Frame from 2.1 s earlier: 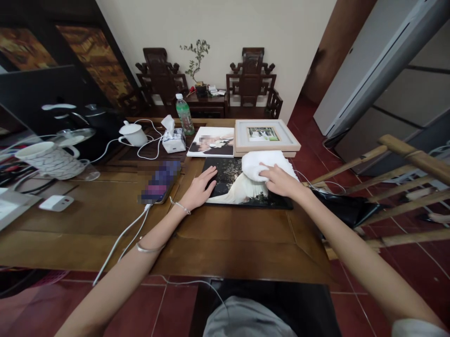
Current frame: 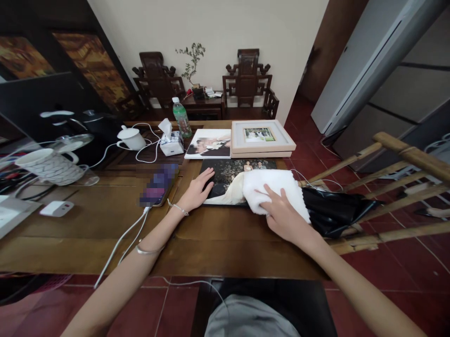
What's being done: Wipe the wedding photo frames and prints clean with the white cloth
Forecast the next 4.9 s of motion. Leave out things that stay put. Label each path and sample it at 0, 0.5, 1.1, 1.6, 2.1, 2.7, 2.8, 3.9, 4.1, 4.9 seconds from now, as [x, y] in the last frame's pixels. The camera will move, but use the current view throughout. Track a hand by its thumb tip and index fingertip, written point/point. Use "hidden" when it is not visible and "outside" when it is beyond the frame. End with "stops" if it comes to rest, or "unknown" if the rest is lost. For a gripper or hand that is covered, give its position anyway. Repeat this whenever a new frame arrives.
white cloth: [273, 191] [270, 181] [270, 200] [267, 164] [276, 194] [271, 182] [273, 195] [271, 197] [261, 192] [249, 195]
right hand: [273, 216]/[256, 212] [272, 199]/[257, 194] [277, 232]/[257, 230] [267, 179]/[255, 175] [280, 222]/[262, 220] [271, 203]/[256, 198] [275, 223]/[256, 219] [279, 225]/[261, 223] [265, 215]/[247, 214] [249, 220]/[230, 217]

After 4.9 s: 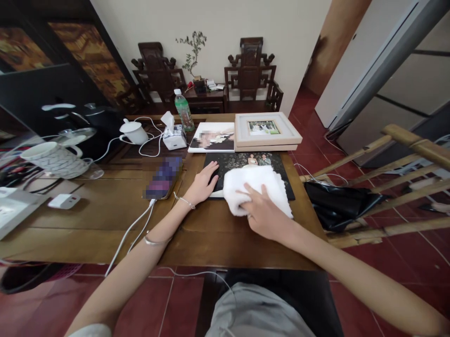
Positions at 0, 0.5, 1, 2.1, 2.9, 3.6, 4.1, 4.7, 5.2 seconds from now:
white cloth: [255, 188] [244, 156] [251, 185] [253, 183] [247, 155] [275, 188] [267, 161] [265, 171] [267, 167]
right hand: [254, 214]/[235, 210] [241, 168]/[229, 169] [251, 207]/[233, 204] [259, 205]/[242, 204] [240, 160]/[232, 159] [285, 214]/[269, 216] [271, 177]/[258, 175] [271, 187]/[258, 187] [270, 186]/[255, 183]

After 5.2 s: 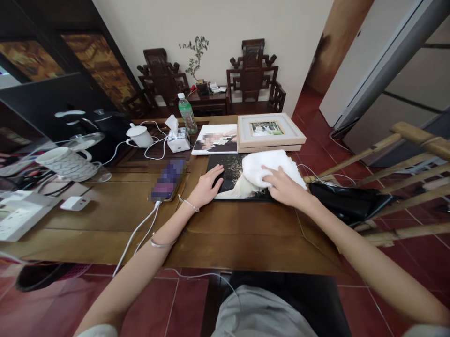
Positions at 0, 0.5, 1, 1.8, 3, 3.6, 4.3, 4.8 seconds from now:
white cloth: [271, 168] [257, 171] [252, 170] [249, 155] [235, 186] [236, 156] [282, 159] [284, 189]
left hand: [224, 178]/[227, 171] [223, 179]/[226, 170] [223, 179]/[227, 169] [220, 176]/[224, 168] [208, 166]/[216, 158] [222, 178]/[226, 170] unknown
right hand: [274, 187]/[259, 184] [259, 189]/[243, 188] [249, 188]/[237, 184] [243, 164]/[234, 162] [241, 210]/[225, 214] [227, 161]/[219, 161] [290, 166]/[283, 168] [298, 208]/[285, 209]

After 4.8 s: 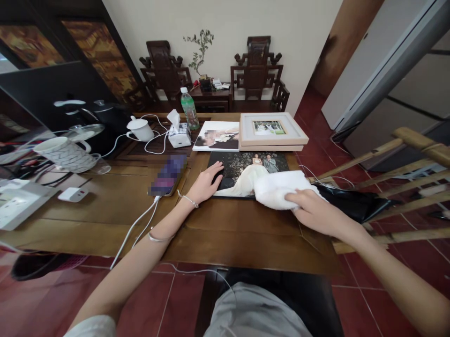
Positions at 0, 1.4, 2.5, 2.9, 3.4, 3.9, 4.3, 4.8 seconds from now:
white cloth: [285, 189] [259, 156] [253, 160] [252, 163] [252, 177] [232, 174] [257, 176] [228, 152]
left hand: [223, 175]/[226, 168] [222, 176]/[225, 166] [220, 175]/[226, 166] [219, 175]/[226, 166] [219, 176]/[225, 166] [206, 161]/[214, 152] [224, 173]/[228, 167] [223, 176]/[228, 169]
right hand: [297, 209]/[284, 209] [262, 165]/[253, 167] [249, 168]/[240, 169] [247, 175]/[237, 176] [250, 193]/[238, 193] [232, 195]/[217, 197] [260, 191]/[248, 192] [216, 157]/[212, 157]

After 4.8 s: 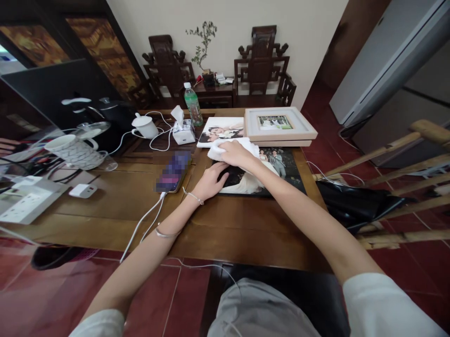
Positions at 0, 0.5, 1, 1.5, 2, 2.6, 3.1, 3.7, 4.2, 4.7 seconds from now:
white cloth: [233, 149] [287, 169] [284, 174] [276, 149] [283, 187] [262, 151] [268, 178] [261, 154] [266, 187] [256, 154]
right hand: [221, 154]/[217, 154] [288, 186]/[276, 185] [290, 192]/[279, 195] [281, 157]/[275, 159] [291, 211]/[276, 214] [261, 162]/[250, 161] [268, 204]/[251, 198] [252, 169]/[243, 167] [259, 216]/[249, 213] [246, 165]/[241, 164]

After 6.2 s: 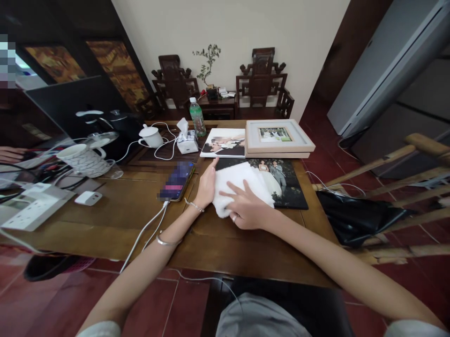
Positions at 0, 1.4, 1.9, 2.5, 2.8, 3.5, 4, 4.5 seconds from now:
white cloth: [240, 186] [287, 192] [280, 173] [286, 197] [279, 181] [273, 201] [280, 163] [289, 194]
left hand: [213, 168]/[219, 157] [230, 181]/[232, 173] stops
right hand: [232, 214]/[224, 214] [284, 215]/[276, 217] [276, 185]/[271, 189] [283, 226]/[275, 229] [277, 198]/[269, 200] [273, 230]/[263, 235] [276, 171]/[272, 177] [286, 215]/[277, 216]

